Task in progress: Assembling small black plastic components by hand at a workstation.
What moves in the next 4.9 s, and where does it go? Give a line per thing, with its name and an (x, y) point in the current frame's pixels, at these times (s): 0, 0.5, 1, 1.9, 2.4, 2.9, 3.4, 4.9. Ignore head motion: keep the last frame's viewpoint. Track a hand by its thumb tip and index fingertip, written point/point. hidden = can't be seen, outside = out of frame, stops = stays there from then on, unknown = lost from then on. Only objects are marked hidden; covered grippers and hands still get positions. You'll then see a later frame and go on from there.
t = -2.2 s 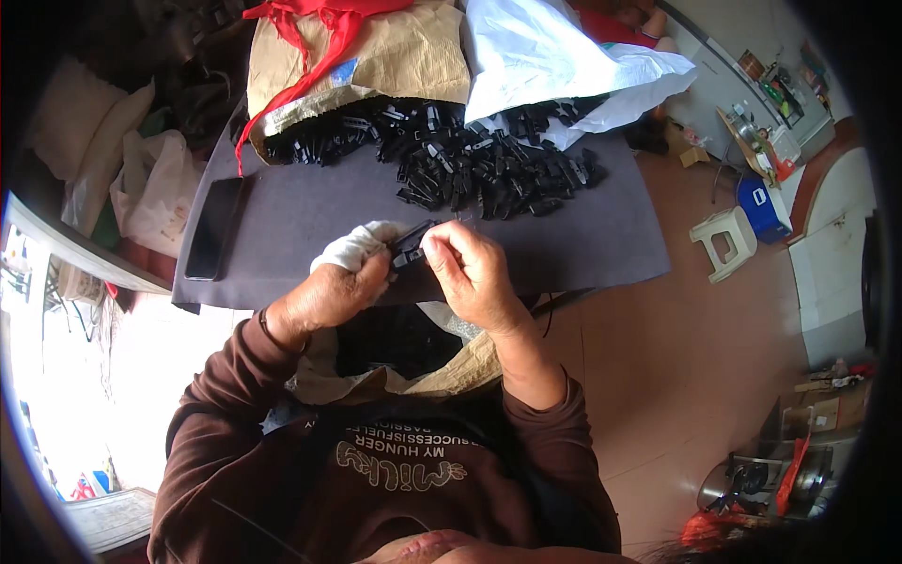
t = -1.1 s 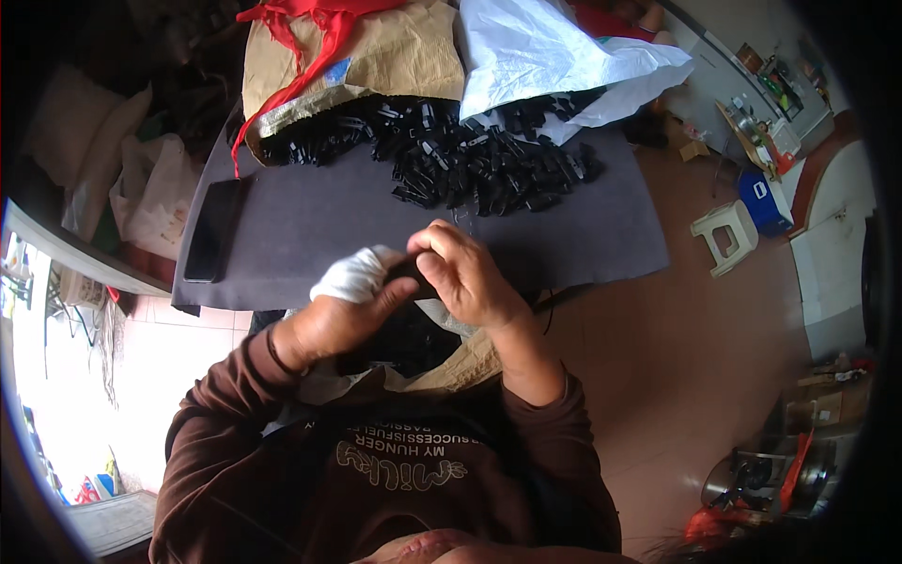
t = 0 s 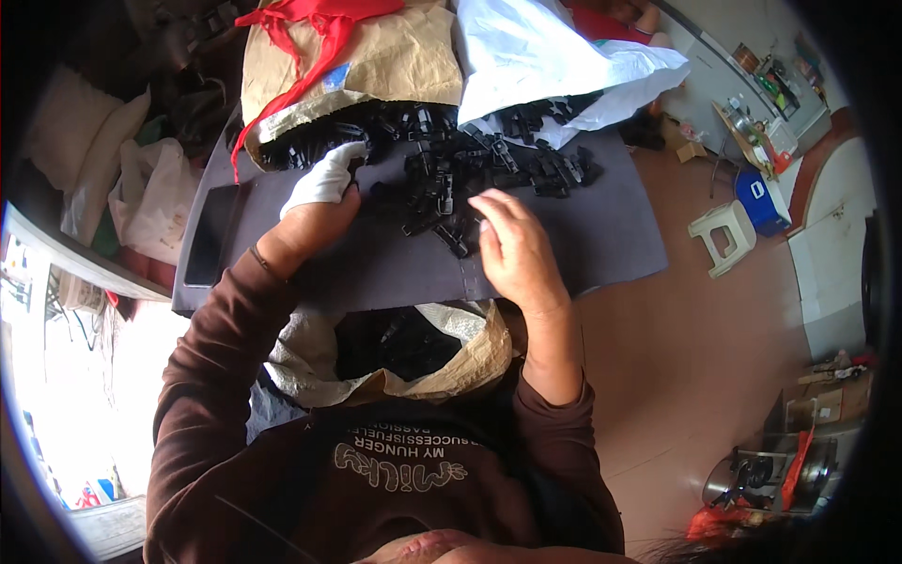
brown paper sack with red straps: (352, 62) (352, 62) (352, 62) (352, 62) (352, 62) (352, 62) (352, 62) (369, 34)
long black plastic housing: (358, 164) (302, 228) (349, 240) (389, 259) (406, 287) (408, 282) (419, 296) hidden
small black plastic clip: (459, 245) (431, 257) (400, 270) (398, 265) hidden hidden hidden hidden
left hand: (352, 182)/(362, 151) (299, 237)/(304, 221) (338, 250)/(344, 239) (387, 284)/(393, 243) (412, 302)/(412, 270) (416, 296)/(413, 267) (425, 315)/(421, 294) (310, 25)/(311, 17)
right hand: (481, 223)/(473, 197) (427, 251)/(439, 237) (401, 282)/(387, 234) (411, 267)/(409, 253) (419, 254)/(424, 263) (417, 254)/(420, 257) (429, 255)/(438, 272) (402, 282)/(407, 277)

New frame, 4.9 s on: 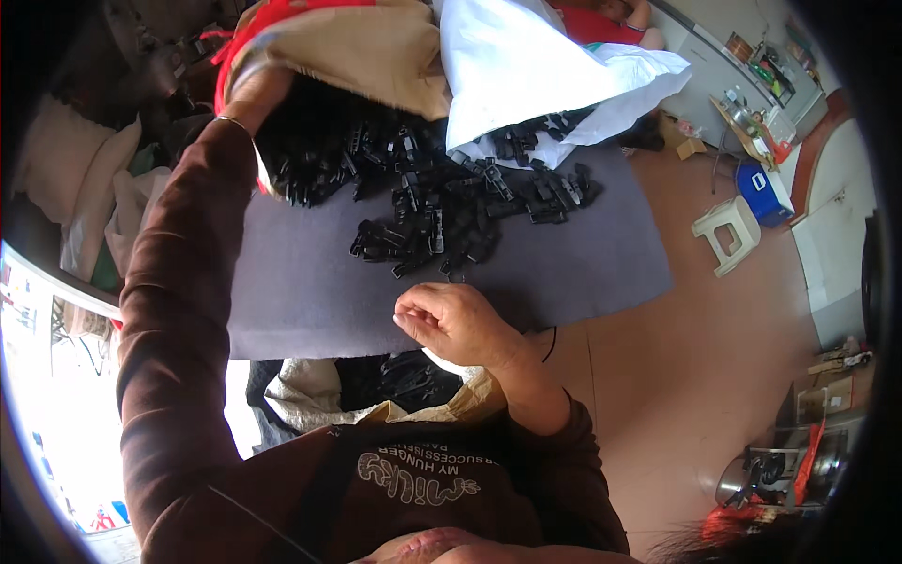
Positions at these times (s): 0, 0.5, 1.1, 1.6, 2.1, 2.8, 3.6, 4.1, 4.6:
brown paper sack with red straps: (341, 54) (327, 61) (315, 59) stops
heap of long black plastic parts: (317, 152) (320, 162) (333, 196) (343, 228) (323, 198) stops
long black plastic housing: hidden hidden hidden hidden hidden hidden (356, 294) (342, 364) (343, 357)
small black plastic clip: hidden hidden hidden hidden hidden (444, 267) hidden hidden (375, 350)
left hand: (278, 51)/(279, 41) (343, 102)/(331, 81) (353, 139)/(339, 112) (359, 168)/(359, 144) (329, 179)/(343, 141) (311, 154)/(312, 140) (339, 291)/(348, 273) (329, 364)/(329, 349) (335, 367)/(340, 364)
right hand: (391, 319)/(397, 313) (386, 317)/(393, 313) (400, 282)/(398, 253) (422, 271)/(427, 250) (414, 271)/(419, 266) (459, 282)/(453, 265) (391, 310)/(384, 276) (360, 372)/(369, 367) (377, 343)/(377, 340)

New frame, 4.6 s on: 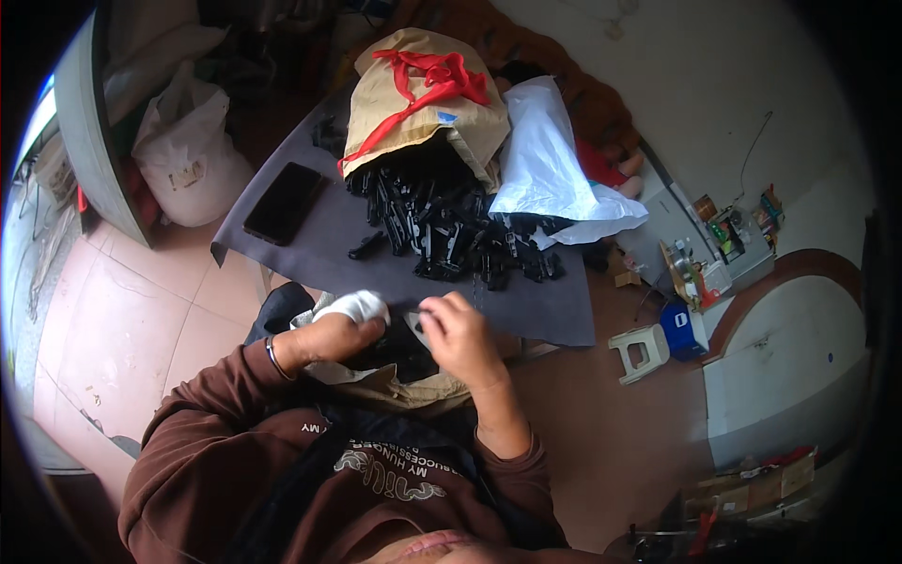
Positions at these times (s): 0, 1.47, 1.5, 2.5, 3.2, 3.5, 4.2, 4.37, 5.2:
long black plastic housing: (393, 317) (424, 299) (423, 299) (426, 304) hidden hidden hidden hidden hidden
left hand: (383, 322)/(386, 322) (421, 326)/(429, 291) (420, 325)/(427, 291) (409, 314)/(409, 323) (413, 259)/(416, 267) (416, 274)/(430, 268) (430, 281)/(440, 262) (411, 264)/(432, 275) (419, 317)/(422, 303)
right hand: (426, 315)/(426, 313) (430, 308)/(435, 299) (429, 309)/(433, 299) (441, 307)/(446, 302) (468, 272)/(478, 254) (469, 279)/(465, 276) (426, 304)/(424, 298) (426, 299)/(424, 291) (429, 288)/(432, 291)

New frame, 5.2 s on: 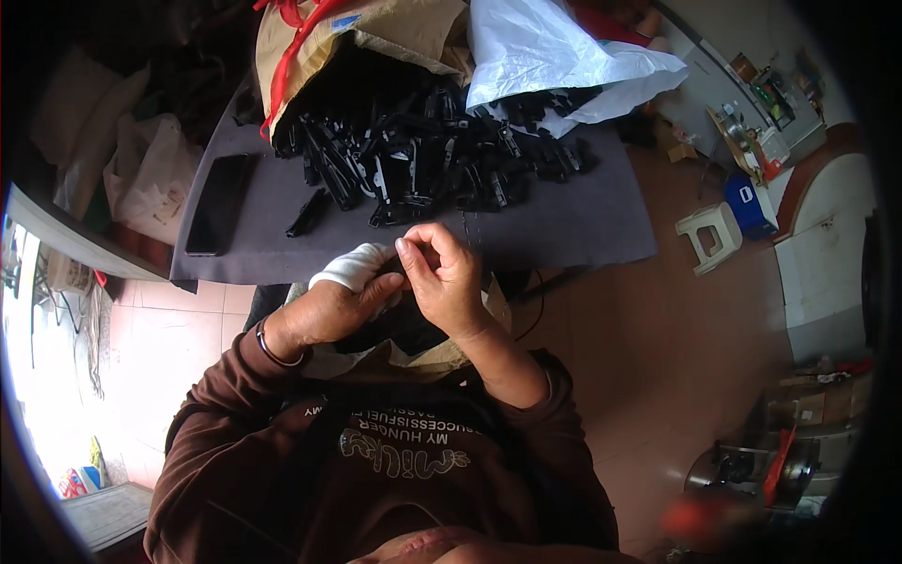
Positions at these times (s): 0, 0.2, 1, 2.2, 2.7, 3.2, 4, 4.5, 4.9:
long black plastic housing: (307, 214) (307, 214) (307, 214) (307, 214) (315, 220) (334, 231) (383, 257) (390, 263) (397, 288)
left hand: (399, 279)/(406, 256) (385, 285)/(398, 255) (392, 300)/(392, 244) (323, 248)/(308, 197) (310, 237)/(310, 222) (321, 245)/(326, 221) (379, 288)/(387, 244) (387, 288)/(386, 252) (410, 309)/(411, 273)
right hand: (400, 241)/(406, 242) (411, 231)/(419, 225) (400, 267)/(411, 271) (403, 251)/(409, 236) (424, 224)/(429, 211) (420, 230)/(419, 220) (403, 272)/(396, 264) (405, 273)/(404, 240) (405, 256)/(413, 263)

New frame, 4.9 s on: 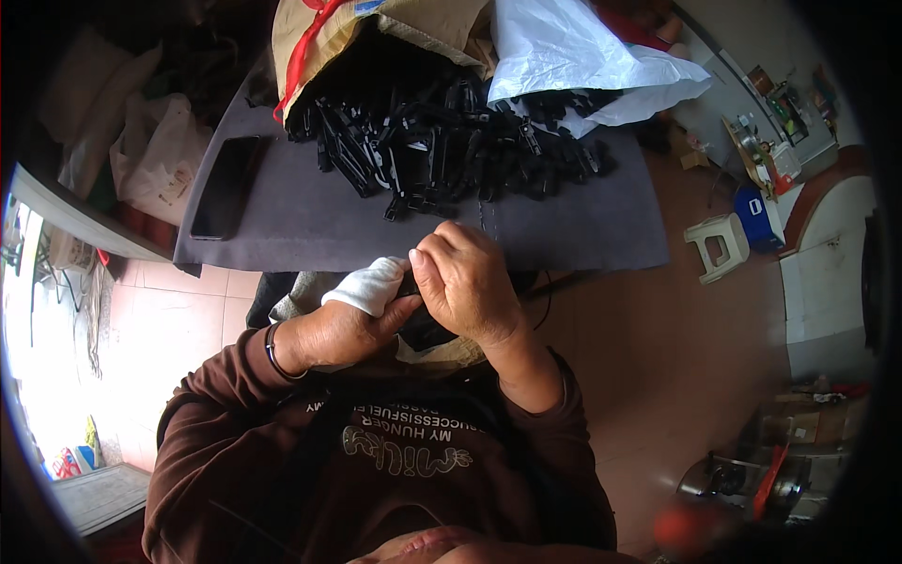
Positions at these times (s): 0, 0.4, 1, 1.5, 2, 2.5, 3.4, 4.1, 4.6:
left hand: (420, 303)/(422, 267) (425, 307)/(428, 275) (278, 260)/(353, 209) (342, 263)/(404, 189) (373, 319)/(400, 193) (349, 271)/(405, 216) (342, 273)/(393, 194) (342, 233)/(385, 211) (353, 240)/(396, 232)
right hand: (418, 249)/(425, 257) (429, 245)/(431, 263) (408, 300)/(420, 282) (370, 290)/(384, 263) (426, 252)/(428, 232) (451, 239)/(452, 233) (432, 245)/(441, 230) (429, 241)/(423, 242) (405, 244)/(415, 234)

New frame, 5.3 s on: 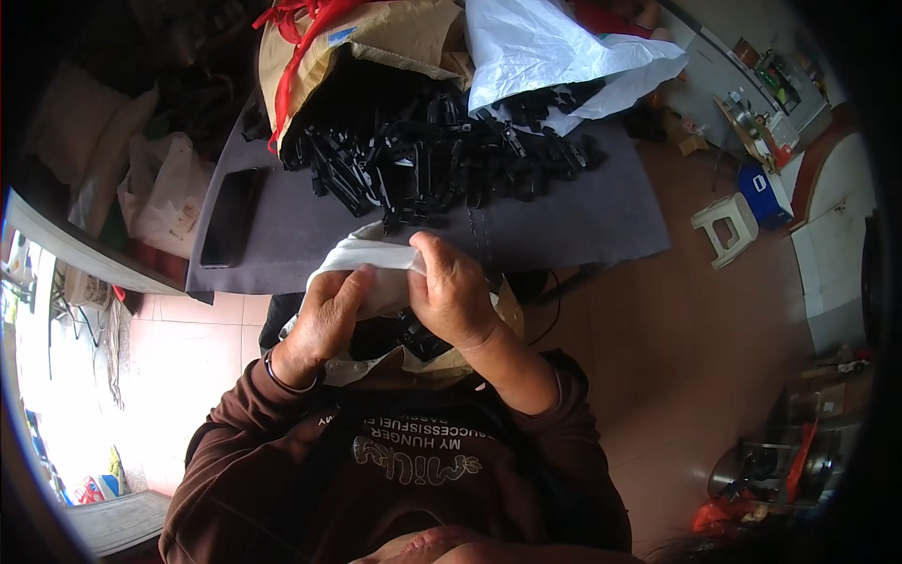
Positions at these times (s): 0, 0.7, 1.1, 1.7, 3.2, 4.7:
left hand: (373, 272)/(379, 258) (393, 275)/(370, 215) (389, 271)/(361, 205) (393, 290)/(377, 211) (348, 317)/(387, 219) (357, 241)/(365, 230)
right hand: (415, 262)/(413, 236) (380, 320)/(374, 300) (417, 275)/(420, 261) (421, 270)/(413, 256) (427, 259)/(423, 247) (424, 236)/(422, 216)

